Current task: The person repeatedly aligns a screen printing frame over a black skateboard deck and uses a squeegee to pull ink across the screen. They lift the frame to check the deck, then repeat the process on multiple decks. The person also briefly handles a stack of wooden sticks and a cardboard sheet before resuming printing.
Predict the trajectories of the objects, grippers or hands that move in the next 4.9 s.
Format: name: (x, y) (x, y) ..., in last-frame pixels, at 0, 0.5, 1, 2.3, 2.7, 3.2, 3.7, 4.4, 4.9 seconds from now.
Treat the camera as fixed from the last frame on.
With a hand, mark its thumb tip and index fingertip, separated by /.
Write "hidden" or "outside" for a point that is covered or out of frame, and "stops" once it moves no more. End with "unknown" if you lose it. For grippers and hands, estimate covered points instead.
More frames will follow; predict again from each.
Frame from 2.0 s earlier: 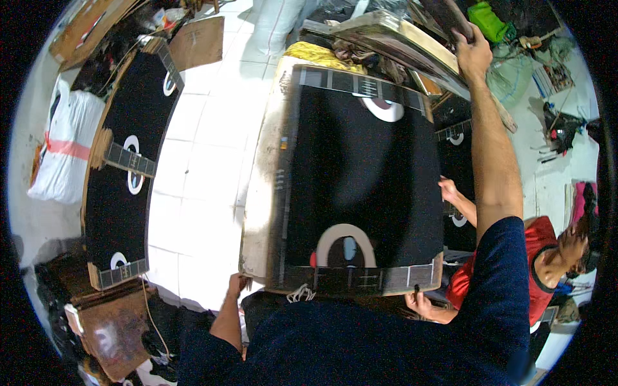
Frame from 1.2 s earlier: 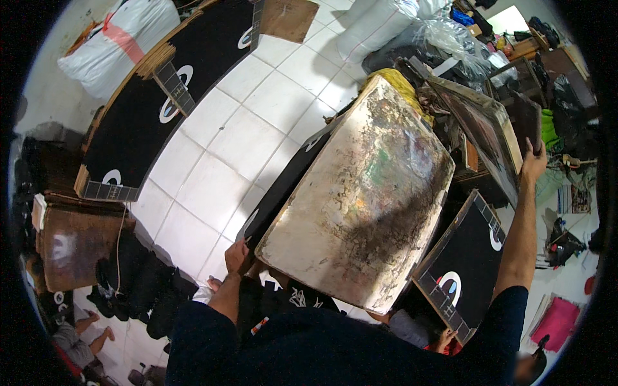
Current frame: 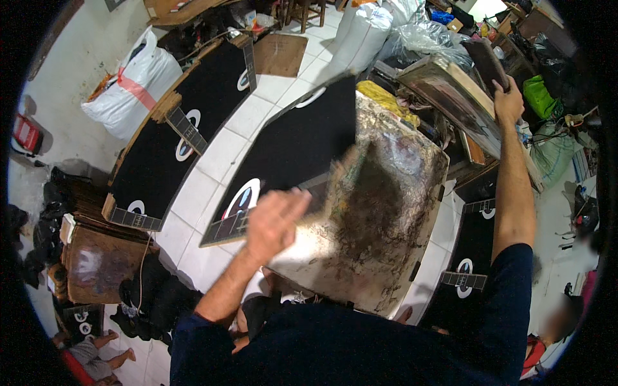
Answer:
wooden squeegee: (489, 66) (483, 68) (493, 75) hidden hidden hidden hidden hidden (484, 96)
hinged screen printing frame: (456, 104) (466, 117) (467, 112) (468, 121) (464, 119) (462, 126) (463, 126) (465, 123) (465, 134)
board with black printed fabric: (295, 154) (328, 183) (330, 185) (357, 212) (358, 213) (374, 222) (353, 217) (358, 213) (364, 208)
left hand: (290, 212)/(307, 193) (343, 264)/(339, 242) (220, 215)/(223, 227) (274, 233)/(255, 218) (271, 222)/(255, 218) (269, 217)/(265, 225) (264, 239)/(249, 225) (272, 229)/(253, 212) (313, 202)/(292, 175)
right hand: (496, 82)/(503, 74) (488, 79)/(494, 72) (492, 82)/(500, 76) (499, 79)/(508, 72) (501, 74)/(509, 68) (499, 74)/(507, 70) (499, 78)/(506, 74) (503, 71)/(511, 66) (486, 110)/(491, 98)

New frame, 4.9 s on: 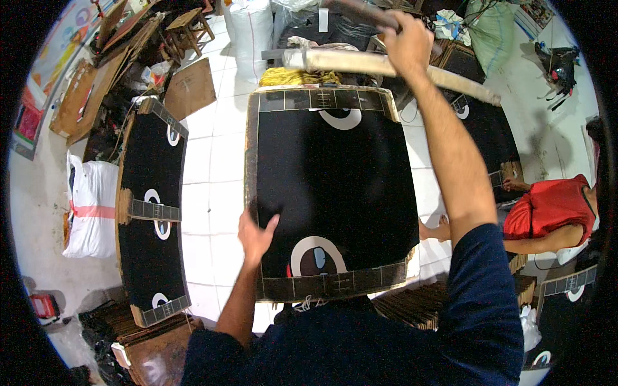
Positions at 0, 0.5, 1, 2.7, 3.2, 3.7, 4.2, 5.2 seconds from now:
wooden squeegee: (379, 16) (356, 132) (338, 90) (356, 123) (354, 118) (352, 133) (347, 120) (342, 94)
hinged screen printing frame: (381, 68) (362, 130) (355, 132) (360, 140) (358, 136) (357, 134) stops
left hand: (279, 218)/(248, 205) (285, 182)/(292, 192) (318, 204)/(288, 180) (308, 209)/(282, 184) (314, 203)/(288, 179) stops
right hand: (389, 30)/(388, 13) (363, 139)/(356, 126) (334, 94)/(335, 84) (359, 123)/(357, 117) (348, 118)/(350, 107) (352, 138)/(348, 123) (351, 121)/(346, 108) (347, 101)/(341, 87)

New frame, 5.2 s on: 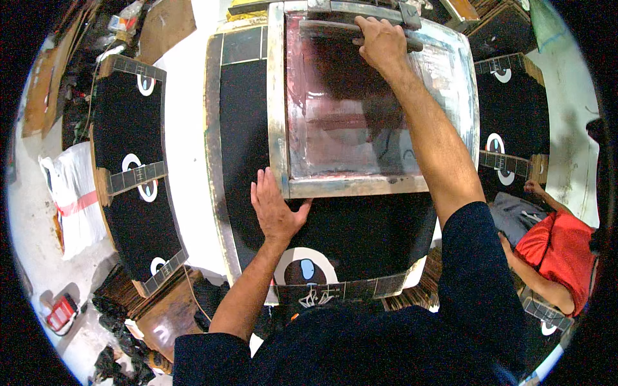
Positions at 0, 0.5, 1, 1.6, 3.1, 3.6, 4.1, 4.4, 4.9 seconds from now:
wooden squeegee: (359, 33) (367, 107) (372, 77) (362, 40) hidden hidden hidden hidden hidden
hinged screen printing frame: (373, 101) (377, 106) (379, 103) (376, 101) outside outside outside outside outside
board with black printed fabric: hidden hidden hidden hidden hidden hidden (255, 191) (213, 191) (188, 327)
left hand: (308, 197)/(269, 170) (309, 195)/(270, 167) (304, 194)/(265, 164) (302, 196)/(264, 165) (285, 266)/(282, 259) (272, 266)/(267, 261) (244, 266)/(242, 264) (204, 236)/(203, 233) (210, 351)/(199, 352)
right hand: (366, 44)/(358, 22) (370, 124)/(368, 100) (372, 90)/(370, 69) (358, 53)/(361, 33) unknown

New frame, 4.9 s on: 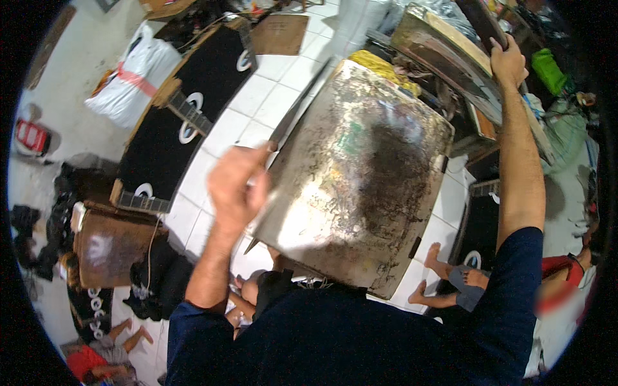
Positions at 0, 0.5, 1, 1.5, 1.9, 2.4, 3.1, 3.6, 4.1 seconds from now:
wooden squeegee: (486, 26) (480, 27) (504, 43) hidden hidden hidden hidden (424, 141) (414, 106)
hinged screen printing frame: (459, 72) (455, 73) (458, 65) (475, 91) (486, 100) (485, 100) (466, 78) (430, 131) (411, 143)
board with black printed fabric: (290, 124) (313, 157) (326, 163) (363, 195) (350, 193) (350, 191) (350, 186) stops
left hand: (267, 163)/(271, 147) (374, 268)/(383, 243) (205, 196)/(209, 210) (253, 201)/(253, 211) (253, 215)/(238, 208) (257, 208)/(240, 199) (259, 208)/(242, 196) (340, 111)/(355, 125) (346, 183)/(331, 144)
right hand: (493, 39)/(501, 33) (486, 37)/(495, 29) (498, 42)/(506, 38) (499, 44)/(508, 39) (497, 38)/(505, 33) (498, 27)/(507, 21) (496, 32)/(503, 26) (428, 148)/(430, 135) (413, 111)/(416, 100)

